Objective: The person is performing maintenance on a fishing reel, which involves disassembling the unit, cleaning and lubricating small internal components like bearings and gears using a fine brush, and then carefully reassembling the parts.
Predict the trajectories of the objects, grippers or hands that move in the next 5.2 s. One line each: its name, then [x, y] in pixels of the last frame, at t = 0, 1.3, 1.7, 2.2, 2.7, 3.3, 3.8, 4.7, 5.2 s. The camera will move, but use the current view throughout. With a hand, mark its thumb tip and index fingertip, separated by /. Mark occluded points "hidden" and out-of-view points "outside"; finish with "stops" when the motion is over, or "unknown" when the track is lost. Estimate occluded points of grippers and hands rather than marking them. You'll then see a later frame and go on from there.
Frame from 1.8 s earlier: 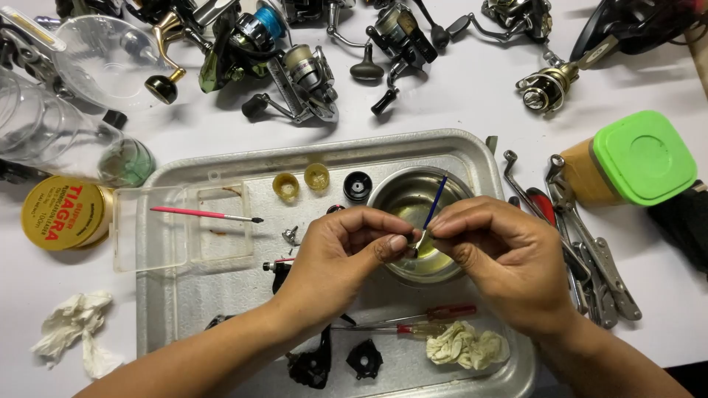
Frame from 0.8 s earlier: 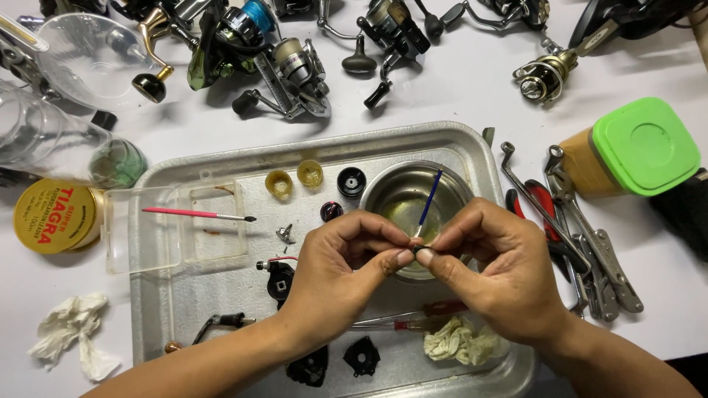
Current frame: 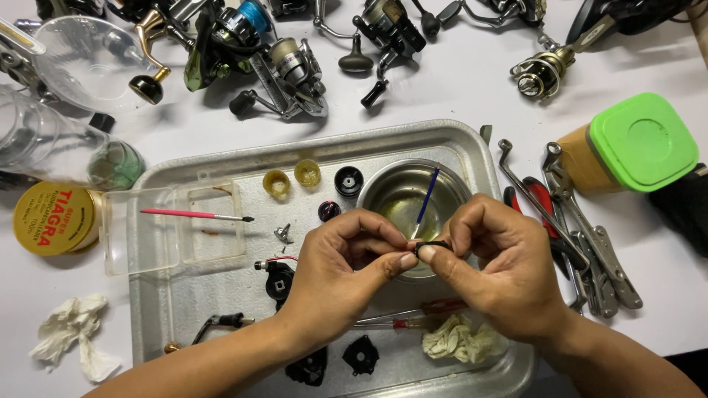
small metal bearing: [419, 249] [419, 248] [418, 250] [414, 241] [419, 258] [423, 263] [422, 262] [421, 271] [422, 276]
left hand: [415, 260]/[401, 245] [416, 260]/[403, 249] [414, 256]/[407, 247] [406, 247]/[413, 237] [412, 264]/[415, 251] [414, 272]/[415, 263] [414, 264]/[416, 261] [411, 265]/[417, 267] [416, 276]/[414, 274]
right hand: [425, 250]/[463, 254] [427, 247]/[481, 253] [424, 255]/[457, 248] [419, 247]/[423, 232] [425, 258]/[435, 252] [432, 265]/[438, 259] [429, 261]/[436, 255] [424, 278]/[427, 270] [429, 283]/[433, 278]

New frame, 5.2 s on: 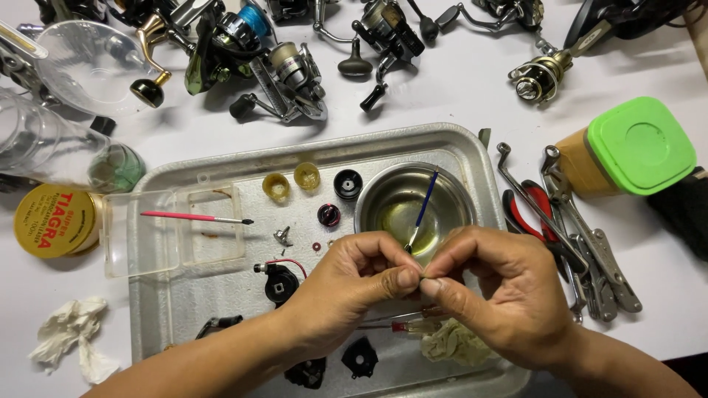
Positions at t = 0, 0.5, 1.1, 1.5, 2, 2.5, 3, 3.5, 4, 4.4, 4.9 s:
small metal bearing: [421, 277] [422, 268] [420, 268] [419, 271] [423, 262] [424, 268] [424, 272] [425, 269] [425, 274] [424, 270] [419, 274]
left hand: [415, 278]/[413, 276] [415, 272]/[410, 271] [413, 265]/[413, 268] [410, 260]/[411, 272] [414, 263]/[413, 268] [416, 272]/[414, 270] [420, 282]/[405, 268] [417, 272]/[406, 262] [418, 282]/[405, 264] stops
right hand: [429, 285]/[432, 280] [430, 270]/[437, 266] [425, 275]/[430, 272] [425, 276]/[432, 274] [432, 264]/[439, 260] [433, 271]/[440, 269] [433, 273]/[443, 271] [434, 270]/[442, 269] [431, 280]/[438, 279] [435, 273]/[437, 266] [428, 279]/[429, 272]

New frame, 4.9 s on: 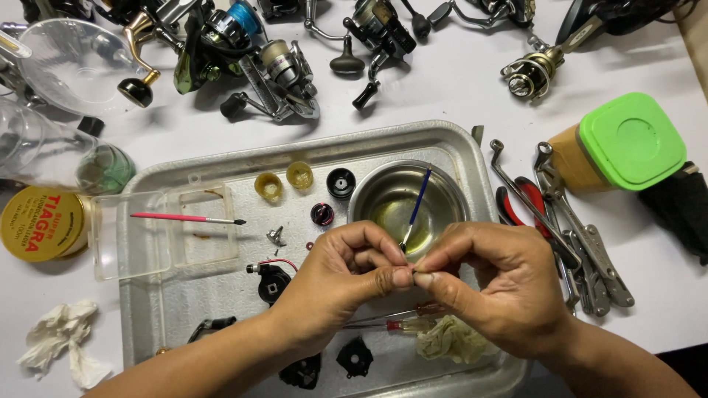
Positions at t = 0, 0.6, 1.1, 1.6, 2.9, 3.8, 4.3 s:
small metal bearing: [413, 273] [417, 271] [435, 238] [410, 257] stops
left hand: [410, 278]/[399, 263] [410, 276]/[401, 264] [399, 254]/[413, 250] [393, 251]/[405, 247] [395, 257]/[385, 248] [395, 252]/[403, 246] [401, 251]/[399, 248]
right hand: [421, 277]/[422, 271] [428, 272]/[431, 268] [447, 245]/[455, 237] [419, 285]/[407, 261] [410, 274]/[407, 263] [410, 282]/[407, 267] [409, 272]/[406, 268]

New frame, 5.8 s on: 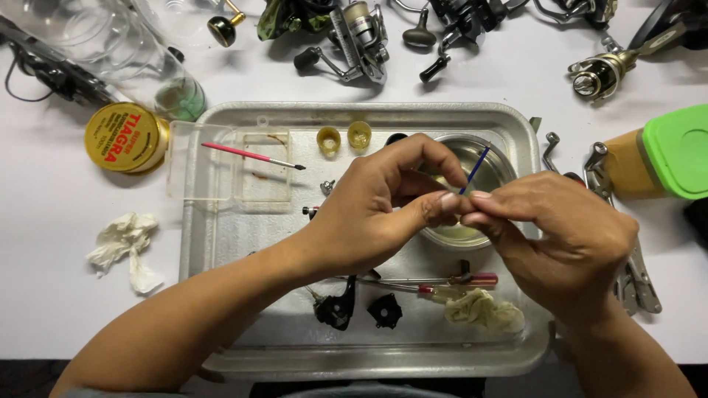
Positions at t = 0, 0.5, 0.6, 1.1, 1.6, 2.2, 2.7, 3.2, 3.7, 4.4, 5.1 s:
small metal bearing: [467, 196] [469, 205] [449, 215] [389, 209] [344, 204] stops
gray metal drive gear: hidden [365, 232] [365, 232] [365, 232] [365, 232] [365, 232] [365, 232] [369, 238] [373, 246] [379, 334] [365, 338]
left hand: [459, 200]/[461, 184] [292, 144]/[308, 185] [273, 171]/[283, 194] [216, 281]/[227, 277] [226, 281]/[232, 292] [273, 268]/[260, 284] [203, 292]/[222, 295] [231, 276]/[230, 266] [224, 281]/[221, 275] [304, 360]/[307, 330] [350, 362]/[338, 356]
right hand: [461, 213]/[475, 200] [465, 199]/[472, 204] [439, 216]/[452, 212] [376, 197]/[368, 212] [343, 178]/[350, 178] [426, 187]/[430, 200] [397, 229]/[398, 226] [364, 218]/[366, 229] [367, 246]/[376, 247] [380, 338]/[384, 334] [360, 347]/[379, 349]

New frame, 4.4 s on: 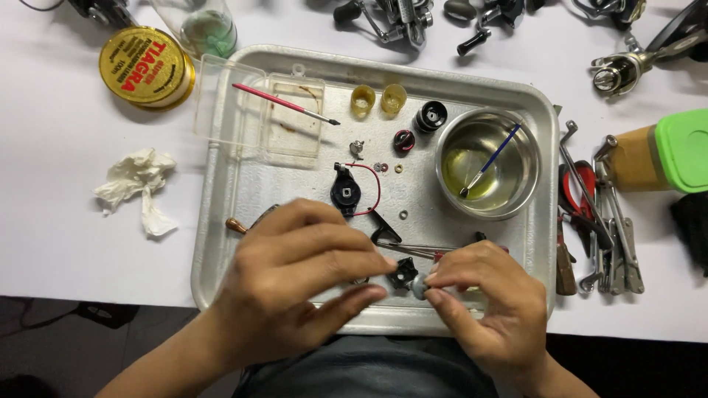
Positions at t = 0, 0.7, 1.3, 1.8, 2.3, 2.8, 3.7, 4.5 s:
gray metal drive gear: [419, 287] [418, 285] [352, 238] [327, 180] [363, 104] [357, 112] [361, 126] [395, 166]
pink-handled fine brush: [285, 104] [285, 104] [285, 104] [280, 89] [420, 50] [394, 78] [400, 75] [559, 163]
left hand: [389, 289]/[391, 262] [424, 298]/[409, 293] [349, 250]/[348, 248] [326, 189]/[322, 177] [362, 105]/[354, 94] [355, 115]/[347, 87] [363, 129]/[350, 102] [396, 174]/[394, 144]
right hand: [428, 288]/[431, 285] [415, 292]/[435, 295] [359, 139]/[358, 123] [291, 96]/[295, 93] [399, 59]/[401, 56] [376, 91]/[377, 81] [385, 85]/[381, 76] [529, 167]/[531, 159]

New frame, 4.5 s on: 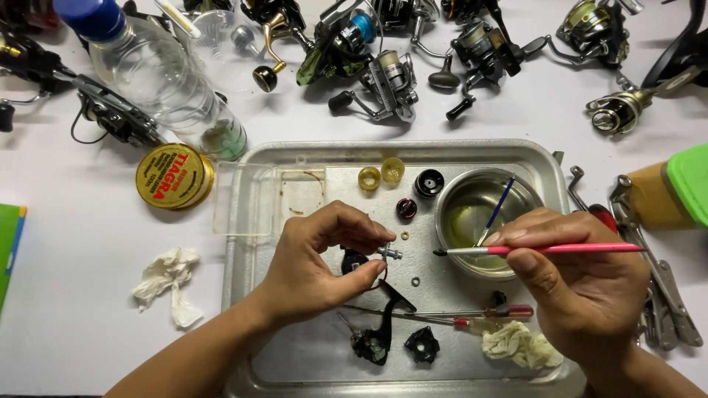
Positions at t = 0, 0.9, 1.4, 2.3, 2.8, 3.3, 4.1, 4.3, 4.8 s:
gray metal drive gear: [387, 252] [396, 268] [399, 273] [400, 274] [400, 272] [401, 270] [402, 273] [403, 276] [408, 279]
pink-handled fine brush: [539, 250] [491, 263] [486, 276] [480, 285] [487, 295] [504, 288] [445, 292] [442, 295] [446, 298]
left hand: [386, 265]/[379, 239] [393, 280]/[387, 257] [393, 284]/[387, 259] [393, 285]/[383, 256] [395, 283]/[378, 251] [390, 276]/[379, 247] [398, 285]/[388, 256] [399, 288]/[388, 257] [394, 274]/[403, 275]
right hand: [513, 252]/[515, 242] [465, 266]/[471, 259] [459, 280]/[464, 270] [451, 281]/[458, 276] [458, 293]/[465, 289] [481, 286]/[483, 278] [417, 279]/[424, 267] [416, 282]/[421, 272] [419, 283]/[424, 276]

